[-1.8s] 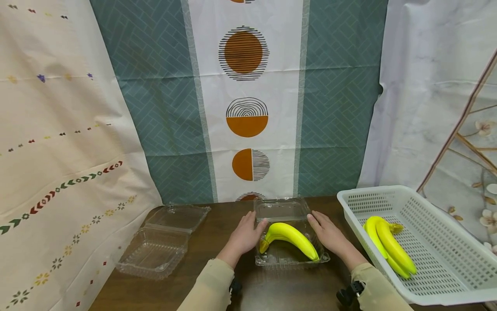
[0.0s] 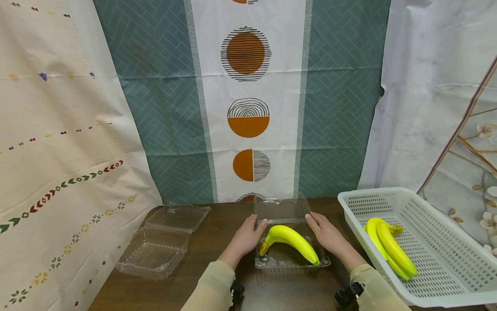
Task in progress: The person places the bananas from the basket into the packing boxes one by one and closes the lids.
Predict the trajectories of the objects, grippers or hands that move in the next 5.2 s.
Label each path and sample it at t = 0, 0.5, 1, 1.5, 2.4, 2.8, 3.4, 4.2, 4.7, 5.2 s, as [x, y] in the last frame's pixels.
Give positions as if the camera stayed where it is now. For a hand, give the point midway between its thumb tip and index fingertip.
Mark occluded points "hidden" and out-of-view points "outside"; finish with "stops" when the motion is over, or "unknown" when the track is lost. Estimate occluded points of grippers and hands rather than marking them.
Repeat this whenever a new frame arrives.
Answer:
right hand: [306, 215] [308, 212] [310, 208] [312, 205] [314, 205] [315, 207] [318, 212] [322, 220] [323, 223] [322, 228]

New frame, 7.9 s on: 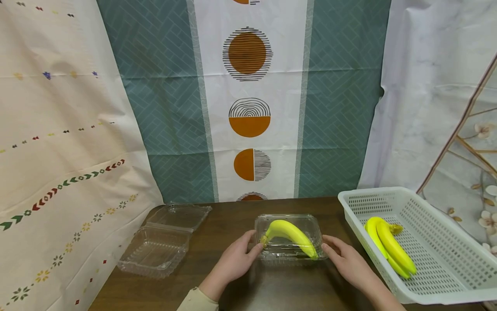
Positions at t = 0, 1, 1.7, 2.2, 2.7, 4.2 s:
left hand: [257, 239] [255, 245] [256, 253] [256, 255] stops

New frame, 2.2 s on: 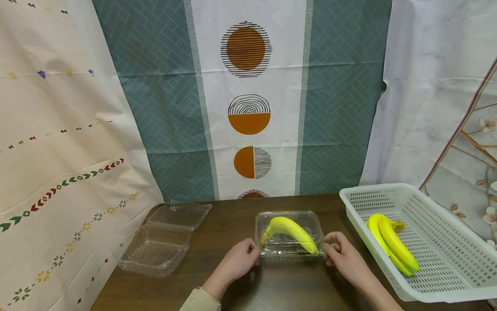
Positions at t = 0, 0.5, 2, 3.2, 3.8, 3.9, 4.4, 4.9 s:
left hand: [256, 254] [256, 256] [256, 257] [255, 239] [264, 238] [265, 239] [272, 249] [273, 252]
right hand: [322, 244] [323, 246] [322, 246] [322, 240] [316, 239] [313, 240] [304, 251] [303, 256]

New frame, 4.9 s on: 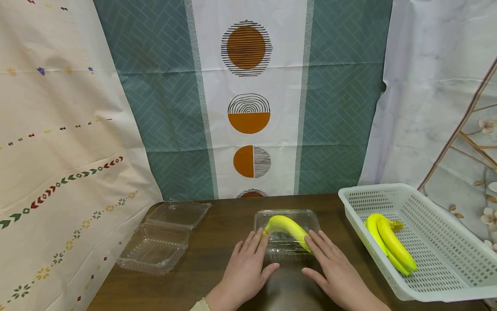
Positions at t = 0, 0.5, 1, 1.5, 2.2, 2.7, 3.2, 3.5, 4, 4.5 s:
clear plastic clamshell box: [287, 232] [288, 232] [290, 228] [290, 224] [291, 217] [291, 214] [293, 210] [294, 208] [295, 204] [297, 201]
yellow banana: [288, 225] [289, 223] [290, 219] [291, 216] [292, 211] [292, 207] [294, 203] [295, 201] [296, 198] [297, 195]
left hand: [272, 251] [272, 249] [274, 245] [275, 241] [277, 234] unknown
right hand: [301, 255] [301, 253] [303, 248] [304, 242] [304, 233] [304, 228] [305, 222] [306, 219] [306, 214] [306, 209]

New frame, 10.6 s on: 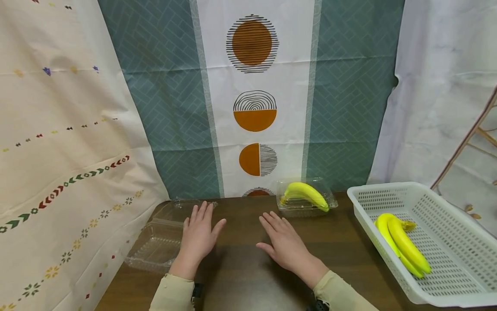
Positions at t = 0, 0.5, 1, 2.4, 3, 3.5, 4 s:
left hand: [215, 214] [203, 215] [190, 216] [156, 226] [145, 230] [144, 233] [147, 235]
right hand: [256, 232] [244, 236] [236, 239] [212, 251] [205, 256] [200, 260] unknown

